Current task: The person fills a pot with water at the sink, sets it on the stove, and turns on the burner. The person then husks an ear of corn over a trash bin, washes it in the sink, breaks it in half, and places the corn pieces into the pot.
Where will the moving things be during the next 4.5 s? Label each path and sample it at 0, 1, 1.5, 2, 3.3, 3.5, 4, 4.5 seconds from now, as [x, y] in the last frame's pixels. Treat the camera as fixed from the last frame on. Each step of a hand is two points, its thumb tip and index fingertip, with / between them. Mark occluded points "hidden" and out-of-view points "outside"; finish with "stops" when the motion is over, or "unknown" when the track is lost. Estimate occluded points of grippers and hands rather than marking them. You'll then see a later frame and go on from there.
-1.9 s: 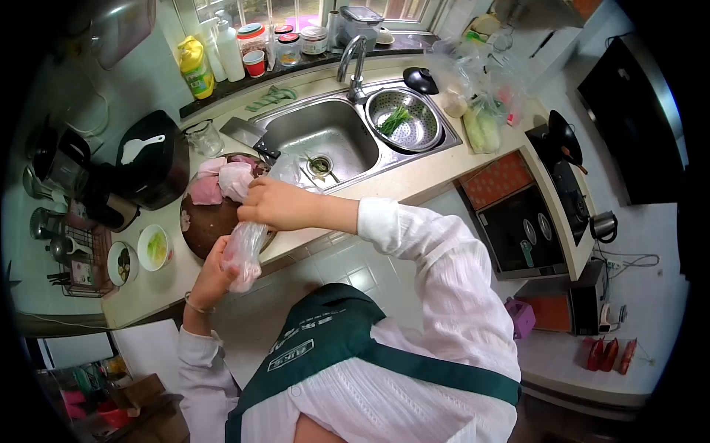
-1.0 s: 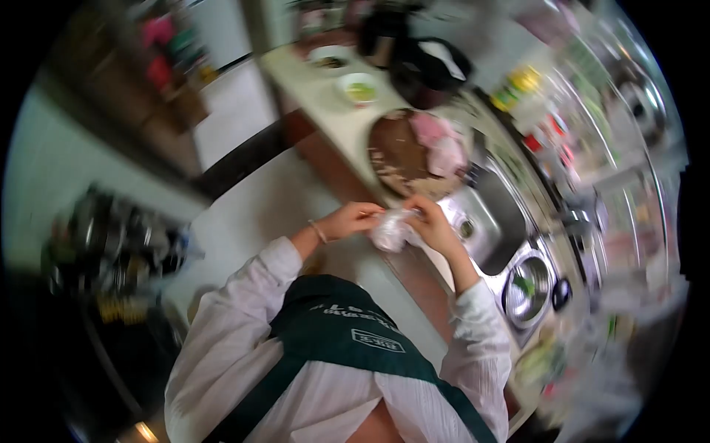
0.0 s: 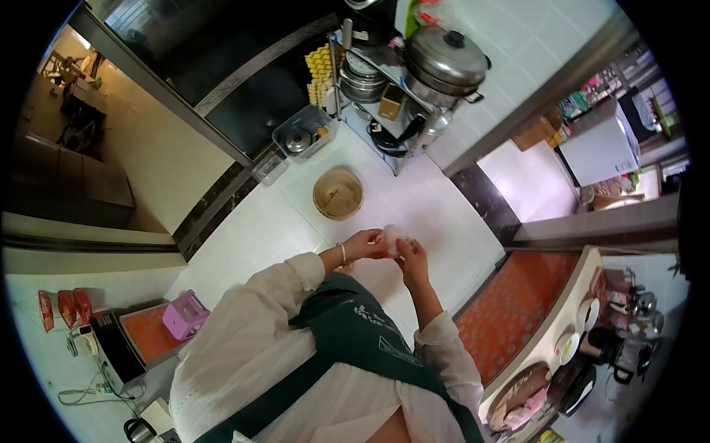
small crumpled plastic bag: [394, 239] [472, 205] [485, 170] [508, 127] [430, 194] [423, 200] [396, 211] hidden
clear plastic bag with red print: [430, 11] [430, 11] [446, 15] outside [374, 142] [360, 167] [330, 173] [285, 201]
left hand: [388, 246]/[389, 239] [438, 57]/[440, 47] [431, 14]/[433, 8] outside [388, 156]/[392, 140] [334, 139]/[339, 138] [309, 146]/[325, 153] [279, 202]/[303, 212]
right hand: [402, 241]/[403, 236] [484, 211]/[481, 201] [492, 175]/[489, 168] [517, 128]/[510, 120] [426, 176]/[417, 174] [425, 192]/[419, 184] [396, 213]/[395, 195] [296, 206]/[290, 200]

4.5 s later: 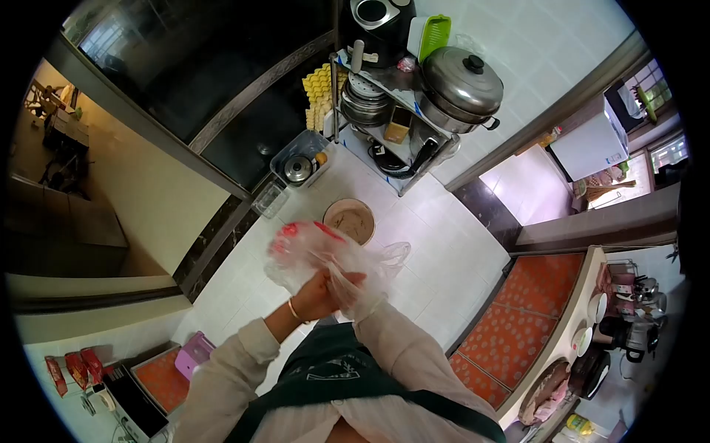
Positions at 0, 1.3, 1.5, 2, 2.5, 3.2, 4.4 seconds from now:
clear plastic bag with red print: [327, 260] [334, 217] [331, 214] [345, 232] [348, 221] [348, 219] [347, 215]
left hand: [330, 268]/[360, 278] [300, 211]/[306, 207] [298, 212]/[293, 203] [324, 246]/[322, 236] [325, 225]/[326, 218] [325, 190]/[334, 195] [330, 226]/[324, 222]
right hand: [329, 256]/[320, 249] [344, 220]/[344, 220] [347, 230]/[348, 227] [366, 252]/[370, 251] [380, 233]/[379, 238] [374, 204]/[373, 205] [342, 223]/[340, 219]

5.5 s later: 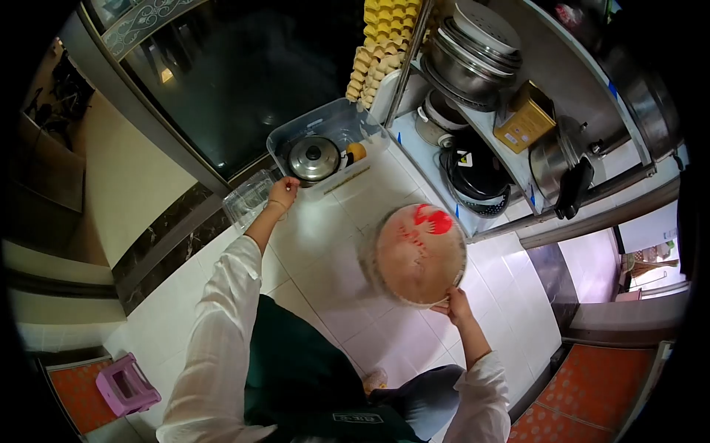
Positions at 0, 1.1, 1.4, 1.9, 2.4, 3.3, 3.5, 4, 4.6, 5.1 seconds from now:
clear plastic bag with red print: [422, 253] [449, 224] [449, 224] [449, 224] [449, 224] [449, 224] [449, 224] [449, 224] hidden hidden
round tan trash bin: [417, 257] [443, 232] [443, 232] [443, 232] [443, 232] [443, 232] [443, 232] [443, 232] hidden hidden
steel pot with black handles: [314, 161] [315, 161] [320, 162] [322, 100] [557, 430] hidden hidden hidden hidden hidden
steel pot lid with black knob: [314, 156] [314, 159] [318, 158] [328, 100] [567, 395] hidden hidden hidden hidden hidden
left hand: [294, 185]/[298, 183] [262, 227]/[263, 217] [244, 232]/[246, 224] [224, 225]/[230, 218] [148, 301]/[216, 299] unknown
right hand: [447, 286]/[440, 288] [347, 159]/[348, 148] [357, 154]/[359, 151] [385, 106]/[381, 108] [625, 267]/[593, 249] unknown

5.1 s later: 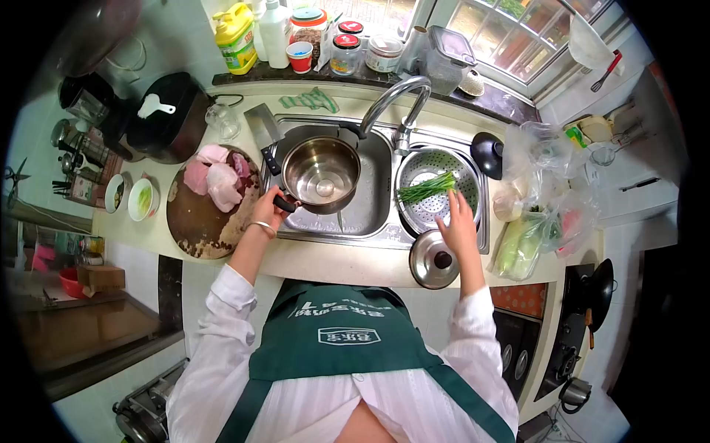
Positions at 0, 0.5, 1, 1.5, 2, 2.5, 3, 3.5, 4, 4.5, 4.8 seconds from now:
steel pot with black handles: [322, 174] [339, 168] [359, 180] [348, 131] [334, 181] [361, 165] [350, 126] [326, 153] [342, 171] [342, 177] [340, 171]
left hand: [275, 187]/[277, 195] [299, 161]/[301, 173] [312, 168]/[309, 178] [318, 140]/[312, 145] [303, 144]/[302, 152] [325, 170]/[324, 174] [306, 136]/[302, 131] [293, 119]/[287, 120] [303, 152]/[299, 158] [303, 160]/[299, 167] [303, 159]/[299, 167]
right hand: [439, 218]/[453, 190] [409, 161]/[420, 152] [398, 143]/[405, 144] [402, 150]/[409, 142] [384, 178]/[385, 177] [382, 153]/[394, 147] [402, 150]/[408, 145] [372, 170]/[376, 174] [387, 167]/[394, 169] [387, 174]/[392, 174] [387, 163]/[394, 161]

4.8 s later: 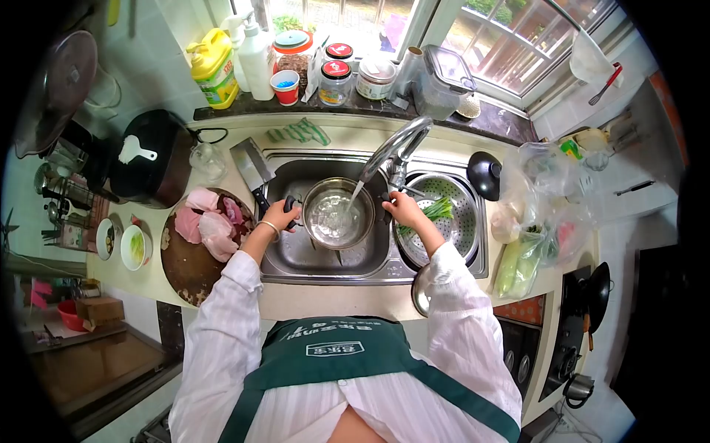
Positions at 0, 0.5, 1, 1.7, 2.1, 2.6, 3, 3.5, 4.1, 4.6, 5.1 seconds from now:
steel pot with black handles: [337, 213] [328, 220] [330, 207] [323, 210] [318, 208] [344, 243] [390, 246] [361, 240] [337, 214] stops
steel pot lid with black knob: [422, 290] [422, 290] [422, 290] [422, 290] [422, 290] [441, 294] [467, 293] [473, 285] stops
left hand: [298, 203]/[295, 212] [292, 211]/[294, 219] [296, 243]/[296, 238] [282, 263]/[285, 260] [285, 254]/[283, 251] [294, 259]/[296, 262] [342, 256]/[343, 259] [316, 256]/[316, 258] [298, 234]/[296, 232] [313, 229]/[309, 227] [315, 233]/[312, 232]
right hand: [385, 201]/[391, 196] [411, 192]/[422, 191] [379, 224]/[381, 213] [381, 224]/[379, 220] [382, 221]/[380, 205] [442, 291]/[453, 281] [470, 295]/[481, 288] [477, 288]/[488, 280] [421, 203]/[427, 185] [454, 241]/[455, 232] [527, 291]/[534, 290]

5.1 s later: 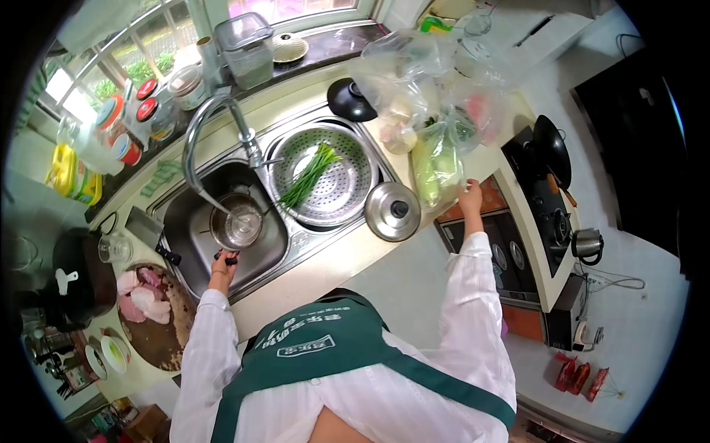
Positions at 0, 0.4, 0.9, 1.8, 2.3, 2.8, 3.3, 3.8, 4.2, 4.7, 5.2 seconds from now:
ear of corn in green husk: [426, 174] [426, 174] [435, 166] [435, 148] [452, 149] [460, 163] [467, 155] [476, 143] [522, 107] [535, 114] [525, 102]
clear produce bag of corn: [438, 165] [437, 162] [442, 161] [448, 148] [447, 157] [457, 163] [464, 154] [458, 145] [459, 139] [443, 149] [439, 157]
left hand: [225, 250]/[224, 250] [215, 257]/[213, 261] [260, 254]/[263, 244] [449, 163]/[427, 137] [446, 165]/[443, 147] [455, 163]/[460, 153] [460, 178]/[460, 152] [445, 175]/[447, 144] [454, 166]/[449, 132] [463, 153]/[439, 144] [456, 168]/[440, 163]
right hand: [460, 186]/[468, 181] [446, 130]/[450, 120] [450, 125]/[453, 122] [483, 144]/[482, 141] [468, 151]/[471, 133] [483, 162]/[477, 148] [494, 144]/[493, 135] [504, 130]/[505, 124] [546, 100]/[543, 93] [567, 104]/[563, 101] [555, 88]/[551, 83]

